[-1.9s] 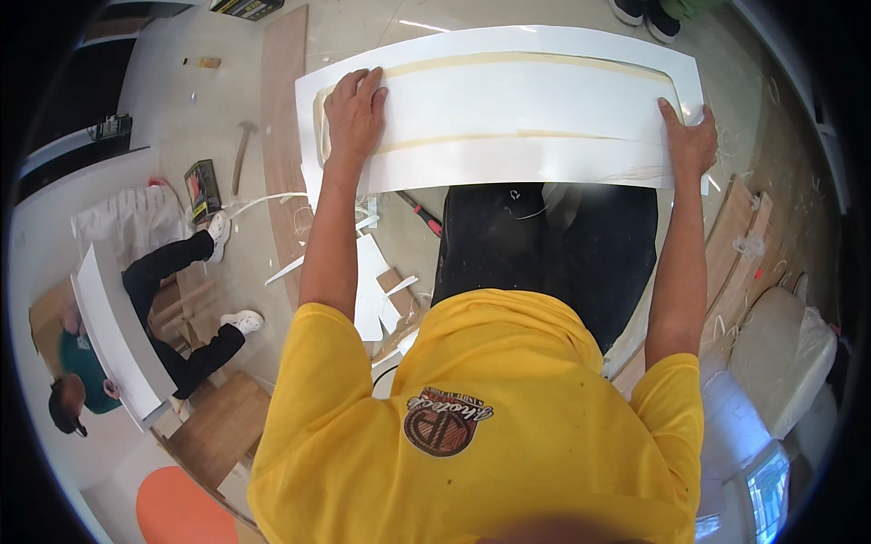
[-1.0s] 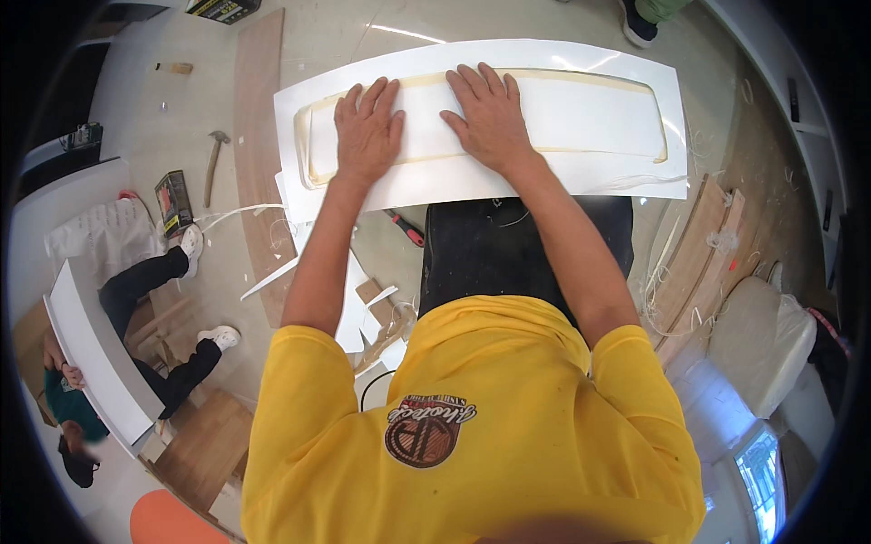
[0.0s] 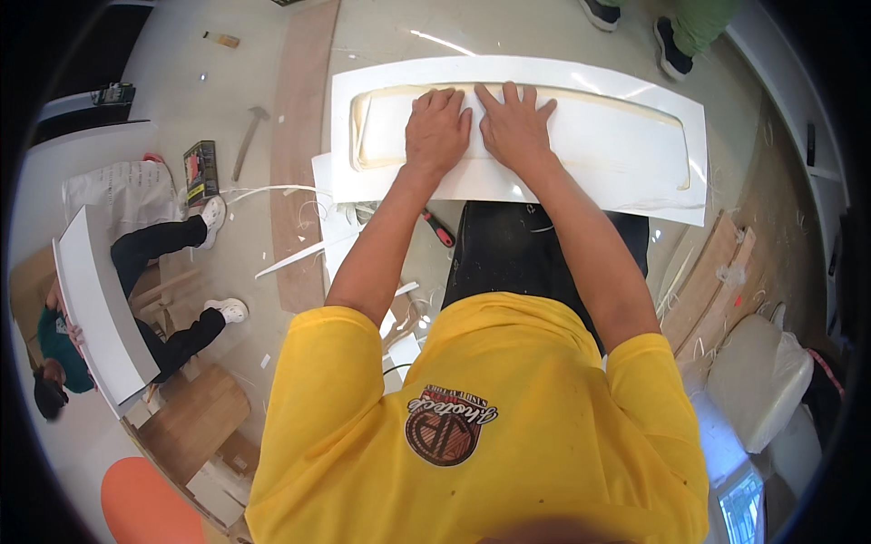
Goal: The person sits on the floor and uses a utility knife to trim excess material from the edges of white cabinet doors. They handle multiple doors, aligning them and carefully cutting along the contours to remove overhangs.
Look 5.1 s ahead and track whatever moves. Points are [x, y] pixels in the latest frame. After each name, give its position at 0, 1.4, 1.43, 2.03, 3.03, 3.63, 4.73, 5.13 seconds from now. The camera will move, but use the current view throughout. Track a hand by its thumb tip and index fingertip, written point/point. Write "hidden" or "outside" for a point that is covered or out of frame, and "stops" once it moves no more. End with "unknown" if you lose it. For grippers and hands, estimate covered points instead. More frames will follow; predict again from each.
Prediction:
white cabinet door: [517, 133] [542, 140] [544, 139] [521, 110] [565, 141] [541, 143] [586, 152] [629, 131]
yellow and black utility knife: hidden hidden hidden [613, 422] [563, 385] [573, 434] [716, 167] [742, 219]
left hand: [465, 113]/[455, 91] [406, 124]/[383, 97] [408, 123]/[383, 96] [403, 105]/[371, 88] [613, 196]/[613, 145] [650, 164]/[654, 133] [670, 174]/[675, 143] [675, 168]/[669, 134]
right hand: [489, 121]/[483, 88] [423, 123]/[420, 96] [422, 124]/[420, 97] [651, 244]/[659, 228] [577, 377]/[578, 381] [592, 403]/[587, 409] [711, 141]/[709, 153] [674, 135]/[665, 143]

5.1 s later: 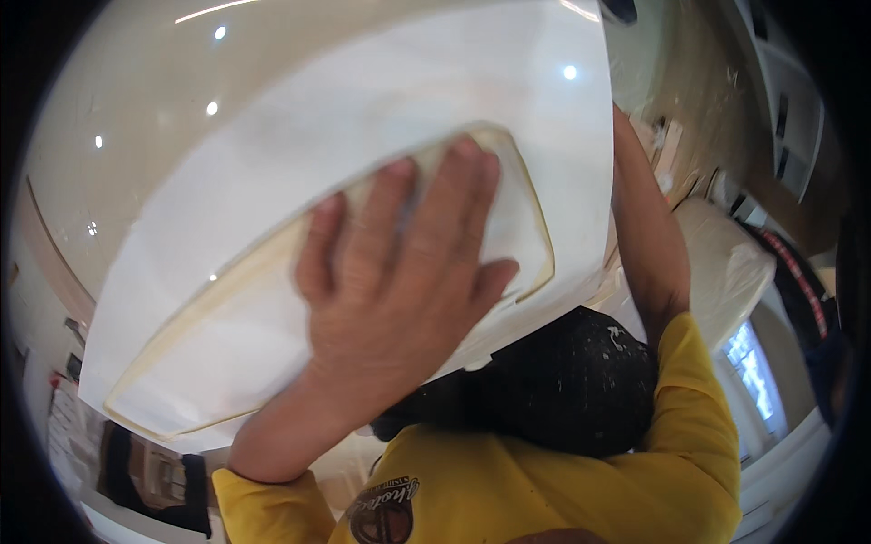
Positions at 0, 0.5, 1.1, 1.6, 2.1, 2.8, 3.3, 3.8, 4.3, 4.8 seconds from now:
white cabinet door: [340, 245] [315, 280] [283, 330] [243, 302] [325, 274] [337, 268] [334, 268] [328, 279] stops
yellow and black utility knife: [678, 287] [701, 347] [690, 324] outside [412, 493] [393, 452] [401, 447] [464, 495] [457, 517] [461, 506]
left hand: [504, 253]/[469, 165] [480, 164]/[483, 78] [440, 252]/[528, 221] [466, 309]/[461, 263] [414, 219]/[352, 137] [437, 237]/[350, 138] [429, 223]/[347, 131] [428, 239]/[351, 150] [433, 238]/[360, 151] [426, 225]/[347, 132]
right hand: [511, 54]/[496, 65] [709, 182]/[703, 169] [673, 209]/[669, 186] [534, 151]/[579, 98] [559, 133]/[574, 95] [540, 205]/[535, 167] [513, 226]/[507, 202] [526, 213]/[522, 201] [533, 194]/[546, 174] [545, 203]/[542, 182]

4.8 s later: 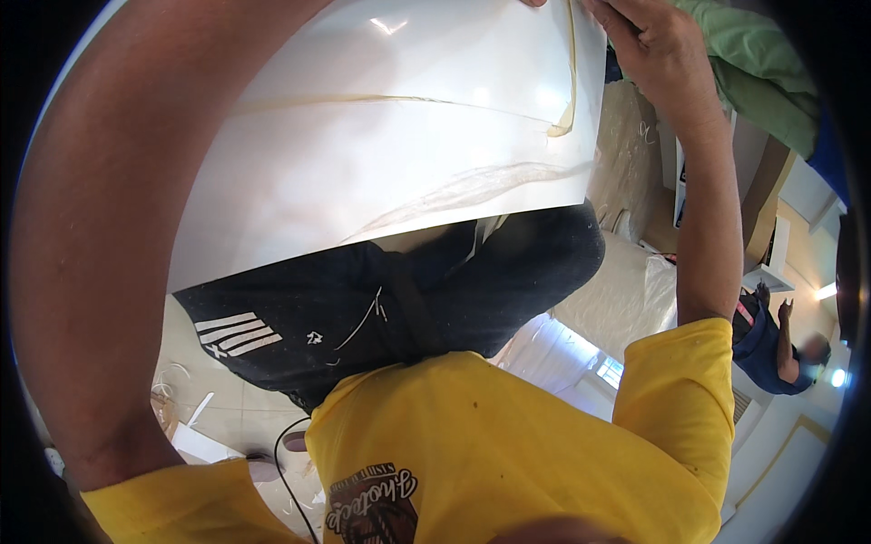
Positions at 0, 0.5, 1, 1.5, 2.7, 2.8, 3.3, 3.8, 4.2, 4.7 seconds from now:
white cabinet door: [306, 84] [303, 82] [306, 83] [319, 86] [328, 88] [328, 89] [337, 88] [338, 88] [337, 88] [349, 85]
yellow and black utility knife: [716, 85] [709, 87] [715, 94] hidden [707, 108] [712, 107] [648, 36] [627, 34] [705, 125] [718, 124]
left hand: outside outside [525, 1]/outside outside outside outside outside outside outside outside
right hand: [601, 7]/outside [595, 3]/outside [594, 7]/[596, 9] [592, 3]/outside [598, 7]/[601, 12] [596, 6]/[601, 14] [612, 14]/[610, 8] [606, 15]/[603, 6] [605, 15]/[605, 20] [607, 13]/[608, 21]

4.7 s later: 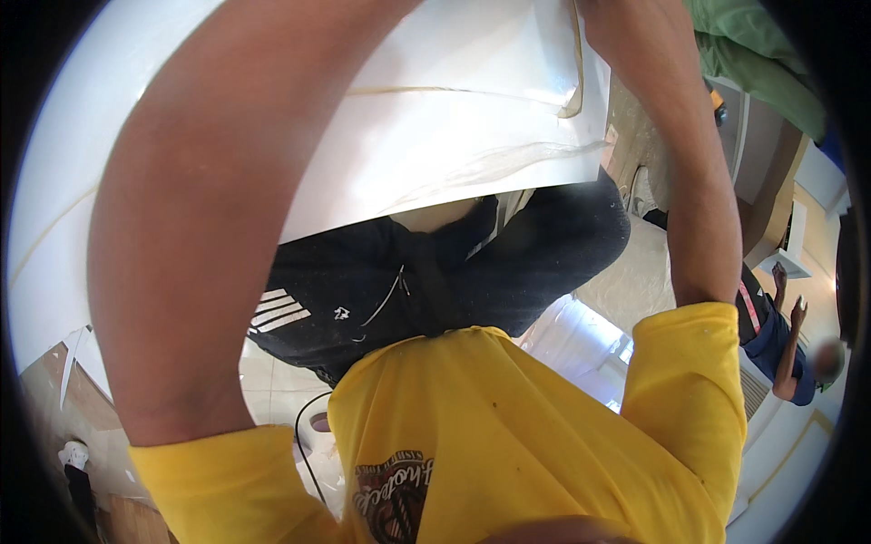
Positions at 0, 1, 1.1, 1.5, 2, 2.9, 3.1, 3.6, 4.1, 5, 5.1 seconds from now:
white cabinet door: [365, 79] [363, 79] [363, 80] [368, 78] [365, 73] [220, 83] [215, 99] [290, 109] [303, 107] [323, 91] [324, 91]
yellow and black utility knife: [716, 101] hidden hidden hidden [658, 100] [578, 90] [580, 59] [640, 73] hidden hidden hidden
right hand: outside/[603, 6] [602, 7]/[600, 7] [602, 10]/[602, 15] [608, 13]/[606, 17] [633, 42]/[638, 32] [573, 24]/[566, 39] outside/[566, 6] [644, 7]/[633, 12] outside stops

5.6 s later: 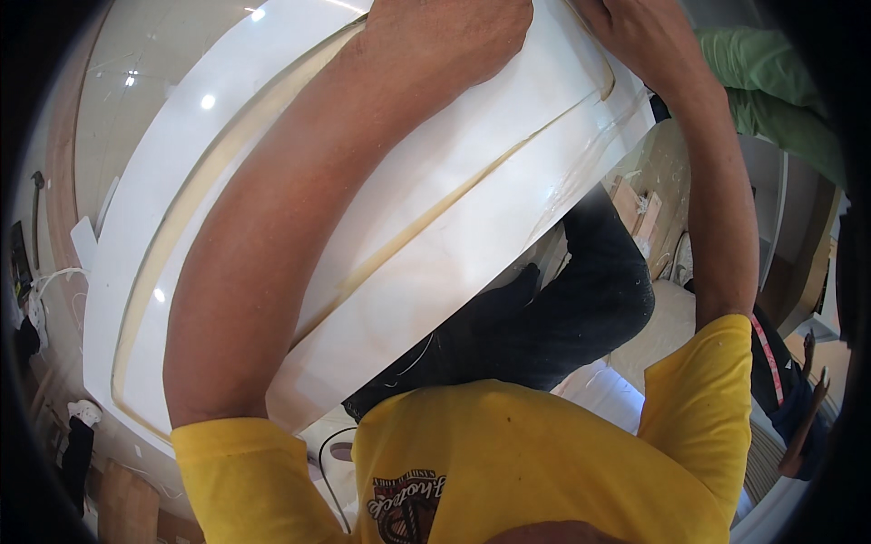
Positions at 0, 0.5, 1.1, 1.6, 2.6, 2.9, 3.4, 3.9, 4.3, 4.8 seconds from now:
white cabinet door: [374, 188] [377, 197] [379, 197] [377, 201] [374, 206] [374, 203] [376, 204] [373, 210] [389, 212] [393, 207]
left hand: outside outside outside outside outside outside outside outside [543, 8]/outside [544, 5]/outside
right hand: outside outside outside outside [591, 7]/[588, 4] outside outside/[593, 4] [590, 6]/[589, 6] [594, 7]/[597, 12] [595, 6]/[602, 14]

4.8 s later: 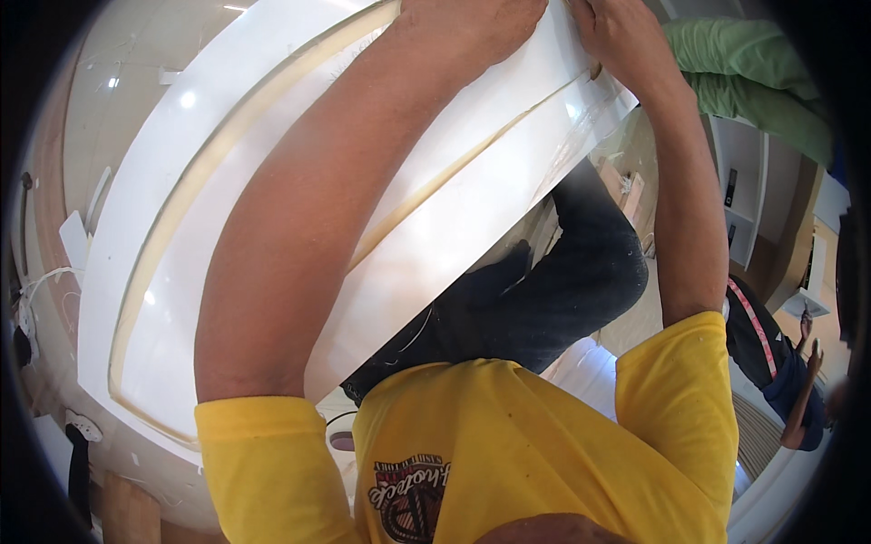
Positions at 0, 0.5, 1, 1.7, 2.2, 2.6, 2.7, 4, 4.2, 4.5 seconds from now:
right hand: outside/[585, 3] [583, 1]/[583, 5] [583, 7]/[581, 7] [582, 3]/[587, 10] [584, 6]/[591, 10] [585, 9]/[585, 10] [585, 9]/[584, 9] [592, 14]/[592, 17] stops

